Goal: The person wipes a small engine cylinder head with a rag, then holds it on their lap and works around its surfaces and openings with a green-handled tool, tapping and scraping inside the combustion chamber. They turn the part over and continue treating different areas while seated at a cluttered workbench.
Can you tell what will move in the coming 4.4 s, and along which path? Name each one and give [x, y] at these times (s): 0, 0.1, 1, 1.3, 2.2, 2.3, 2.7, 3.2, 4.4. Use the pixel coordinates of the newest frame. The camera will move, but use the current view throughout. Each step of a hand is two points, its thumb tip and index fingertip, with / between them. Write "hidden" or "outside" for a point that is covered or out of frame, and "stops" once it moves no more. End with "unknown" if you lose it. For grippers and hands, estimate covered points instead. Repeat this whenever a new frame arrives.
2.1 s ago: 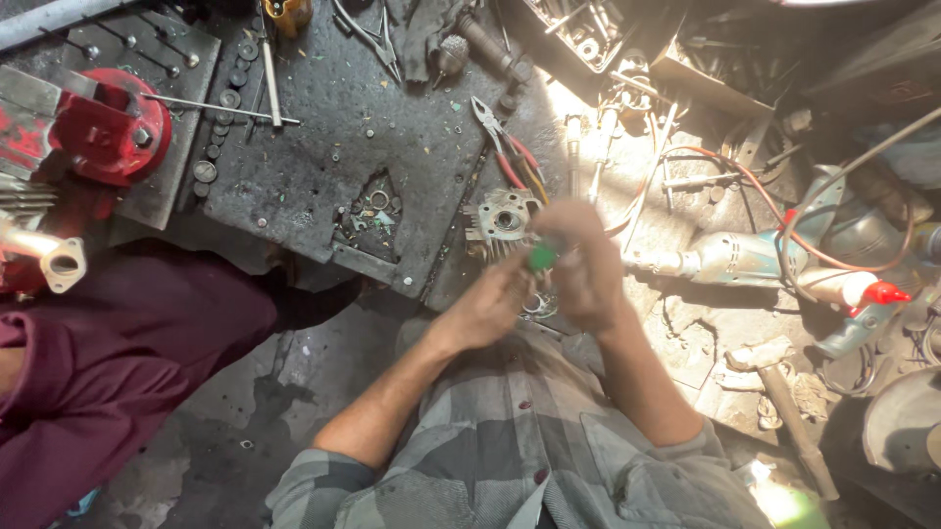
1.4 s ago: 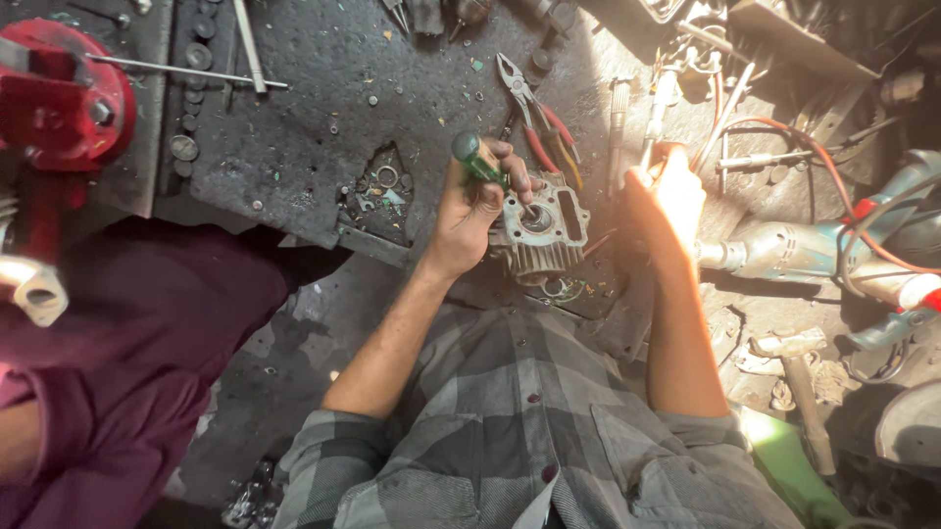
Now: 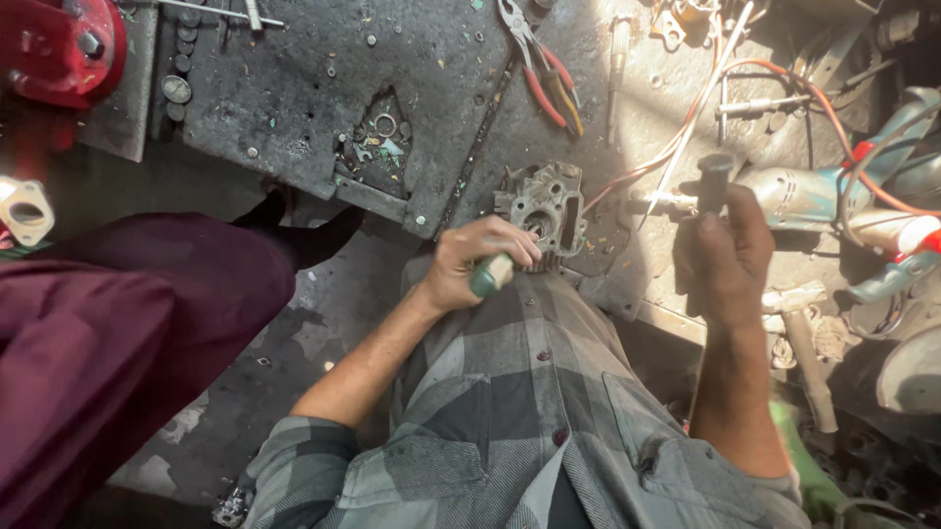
finned metal cylinder head: [541, 210] [541, 210] [541, 210] [538, 214] [533, 216] [530, 215] [513, 220] [530, 232] [530, 232]
green-handled screwdriver: [496, 272] [514, 293] [558, 158] [523, 196] [483, 222] [471, 215] [473, 205] [434, 124] [542, 138]
steel rod with flat head: [712, 198] [689, 213] [628, 218] [591, 227] [604, 207] [599, 205] [574, 201] [590, 197] hidden
left hand: [518, 270]/[526, 260] [524, 286]/[536, 275] [546, 182]/[569, 177] [535, 207]/[544, 205] [491, 237]/[488, 225] [482, 226]/[479, 216] [486, 223]/[471, 204] [463, 145]/[466, 137] [547, 169]/[550, 129]
right hand: [708, 221]/[695, 189] [687, 238]/[676, 204] [598, 234]/[617, 214] [566, 238]/[581, 228] [571, 227]/[587, 214] [566, 220]/[580, 219] [556, 215]/[573, 220] [579, 210]/[579, 216] [781, 134]/[794, 73]

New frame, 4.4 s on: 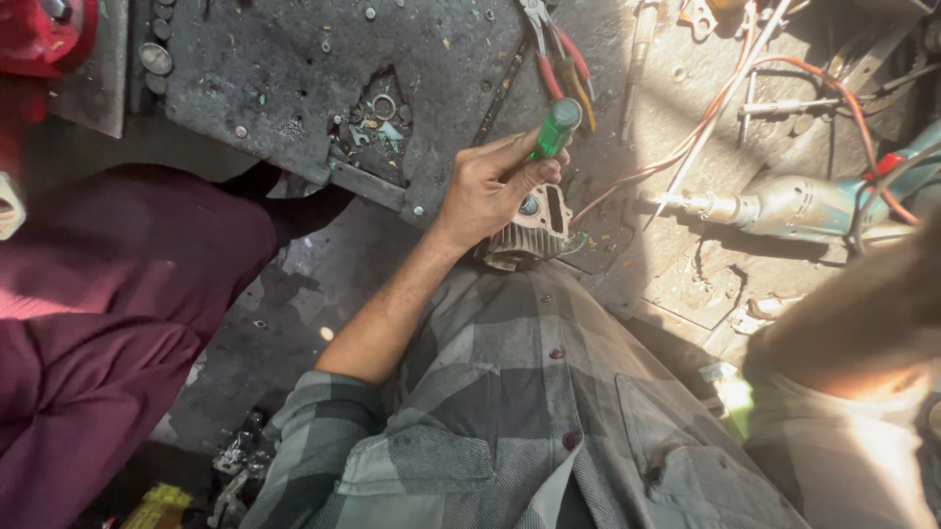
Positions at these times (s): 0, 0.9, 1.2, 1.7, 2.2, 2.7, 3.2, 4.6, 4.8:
green-handled screwdriver: [551, 137] [567, 143] [570, 148] [572, 156] [561, 170] [563, 170] hidden [588, 146] [609, 141]
steel rod with flat head: hidden hidden hidden hidden [874, 202] [583, 201] [589, 219] [724, 197] [713, 185]
left hand: [554, 170]/[561, 127] [564, 176]/[567, 132] [569, 181]/[572, 139] [571, 186]/[574, 149] [569, 191]/[567, 169] [561, 196]/[563, 164] [563, 203]/[559, 179] [581, 165]/[599, 142] [591, 167]/[600, 146]
right hand: [811, 172]/[837, 108] [770, 216]/[768, 185] [698, 240]/[768, 195] [770, 222]/[778, 186] [711, 218]/[710, 207] [634, 255]/[649, 250] [639, 276]/[651, 271] [715, 235]/[702, 223] [710, 216]/[691, 222]

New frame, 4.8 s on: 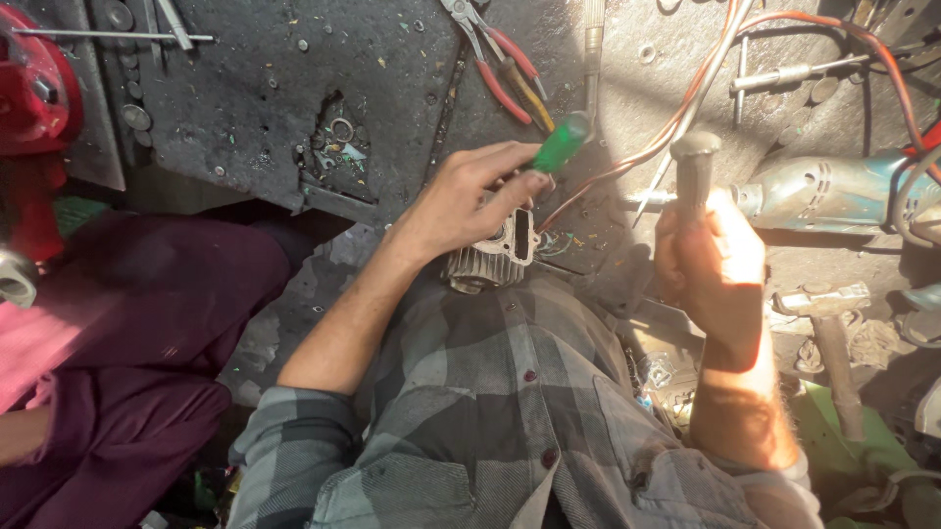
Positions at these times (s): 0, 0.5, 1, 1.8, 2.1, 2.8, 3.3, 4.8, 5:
green-handled screwdriver: [554, 150] [586, 145] [590, 146] [588, 149] [592, 168] [576, 175] [564, 210] [346, 133] [365, 153]
steel rod with flat head: [692, 184] [691, 156] [688, 124] hidden hidden hidden [816, 285] [692, 237] [678, 223]
left hand: [536, 182]/[548, 156] [554, 177]/[562, 141] [551, 181]/[562, 148] [548, 184]/[561, 149] [551, 197]/[567, 161] [538, 202]/[555, 165] [526, 229]/[545, 193] [381, 166]/[363, 94] [394, 184]/[403, 133]
right hand: [688, 221]/[670, 225] [719, 153]/[729, 134] [695, 192]/[700, 174] [695, 213]/[699, 191] [726, 207]/[733, 178] [846, 267]/[857, 230] [686, 304]/[683, 300] [680, 281]/[649, 304] [680, 254]/[634, 261]

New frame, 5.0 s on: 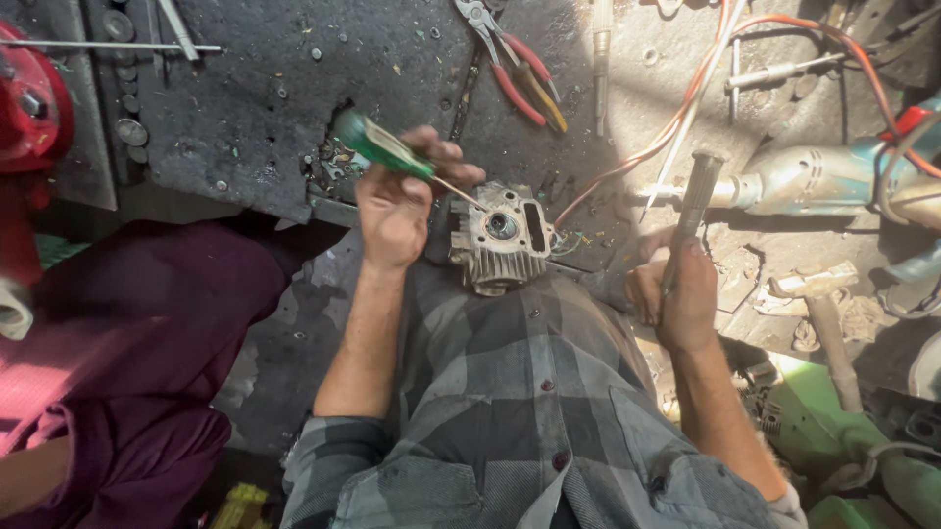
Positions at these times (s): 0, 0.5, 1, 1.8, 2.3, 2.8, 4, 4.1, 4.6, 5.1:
green-handled screwdriver: [394, 154] [498, 184] [505, 119] [520, 120] [529, 119] [545, 141] [373, 172] [417, 169] [539, 207] [580, 218]
steel rod with flat head: [692, 210] [691, 153] hidden hidden hidden [614, 73] [729, 167] [717, 154] [650, 170] [871, 316]
left hand: [424, 184]/[431, 134] [510, 213]/[515, 169] [506, 160]/[524, 128] [520, 166]/[538, 143] [519, 165]/[537, 144] [534, 188]/[548, 161] [405, 192]/[422, 170] [440, 192]/[463, 174] [523, 222]/[549, 190] [521, 224]/[582, 203]
right hand: [699, 239]/[651, 250] [679, 190]/[667, 198] [737, 77]/[735, 52] [647, 60]/[664, 29] [645, 108]/[675, 83] [636, 160]/[680, 150] [709, 215]/[704, 242] [703, 202]/[699, 233] [666, 212]/[639, 225] [809, 306]/[799, 295]

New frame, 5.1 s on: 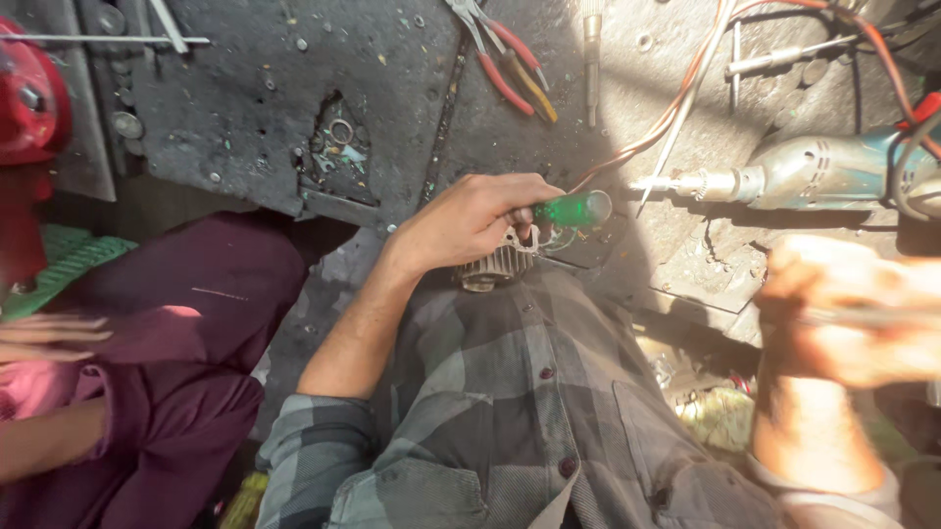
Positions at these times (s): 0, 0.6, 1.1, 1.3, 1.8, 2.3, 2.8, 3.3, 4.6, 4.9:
finned metal cylinder head: [497, 257] [497, 257] [497, 257] [497, 257] [483, 220] [427, 284] [458, 235] [387, 267] [483, 232] [484, 214]
green-handled screwdriver: [566, 210] [443, 148] [517, 270] [622, 183] [538, 211] [695, 233] [642, 252] [671, 247] [550, 209] [655, 223]
steel rod with flat head: [868, 316] [597, 199] [618, 99] stops
left hand: [506, 216]/[568, 194] [460, 168]/[472, 149] [523, 257]/[536, 262] [494, 236]/[440, 169] [499, 255]/[452, 212] [392, 311]/[398, 258] [456, 223]/[431, 209] [395, 362]/[323, 280] [494, 273]/[462, 199] [497, 244]/[459, 180]
right hand: [799, 304]/[792, 292] [609, 240]/[601, 241] [533, 228]/[541, 178] [584, 187]/[574, 166] [542, 254]/[530, 226] [654, 269]/[656, 233] [629, 286]/[618, 258] [637, 244]/[603, 247] [534, 230]/[534, 202] [631, 217]/[622, 179]

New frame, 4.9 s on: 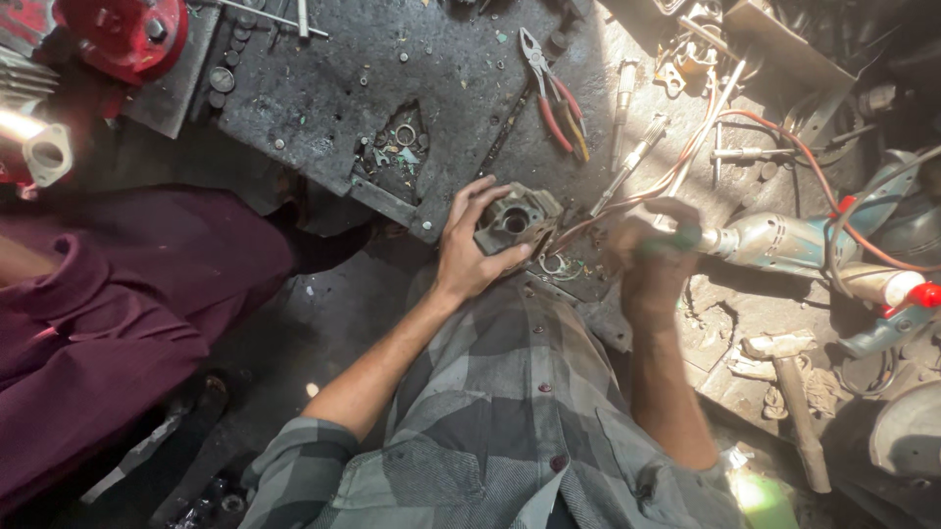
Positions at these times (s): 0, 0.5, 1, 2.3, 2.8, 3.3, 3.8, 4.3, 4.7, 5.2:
green-handled screwdriver: [669, 240] [635, 266] [715, 287] [639, 248] [781, 332] [618, 238] [736, 288] [630, 234] [684, 249] [600, 264]
left hand: [525, 251]/[505, 189] [534, 247]/[516, 189] [526, 246]/[505, 190] [519, 252]/[507, 195] [516, 248]/[503, 192] [518, 254]/[505, 197] [503, 258]/[497, 201] [507, 266]/[503, 205] [506, 271]/[510, 213] [500, 269]/[505, 211]
right hand: [652, 230]/[644, 204] [672, 263]/[605, 237] [742, 311]/[656, 275] [631, 272]/[634, 267] [717, 315]/[663, 296] [660, 253]/[614, 262] [703, 284]/[636, 279] [617, 249]/[590, 258] [683, 275]/[642, 285] [618, 258]/[600, 278]

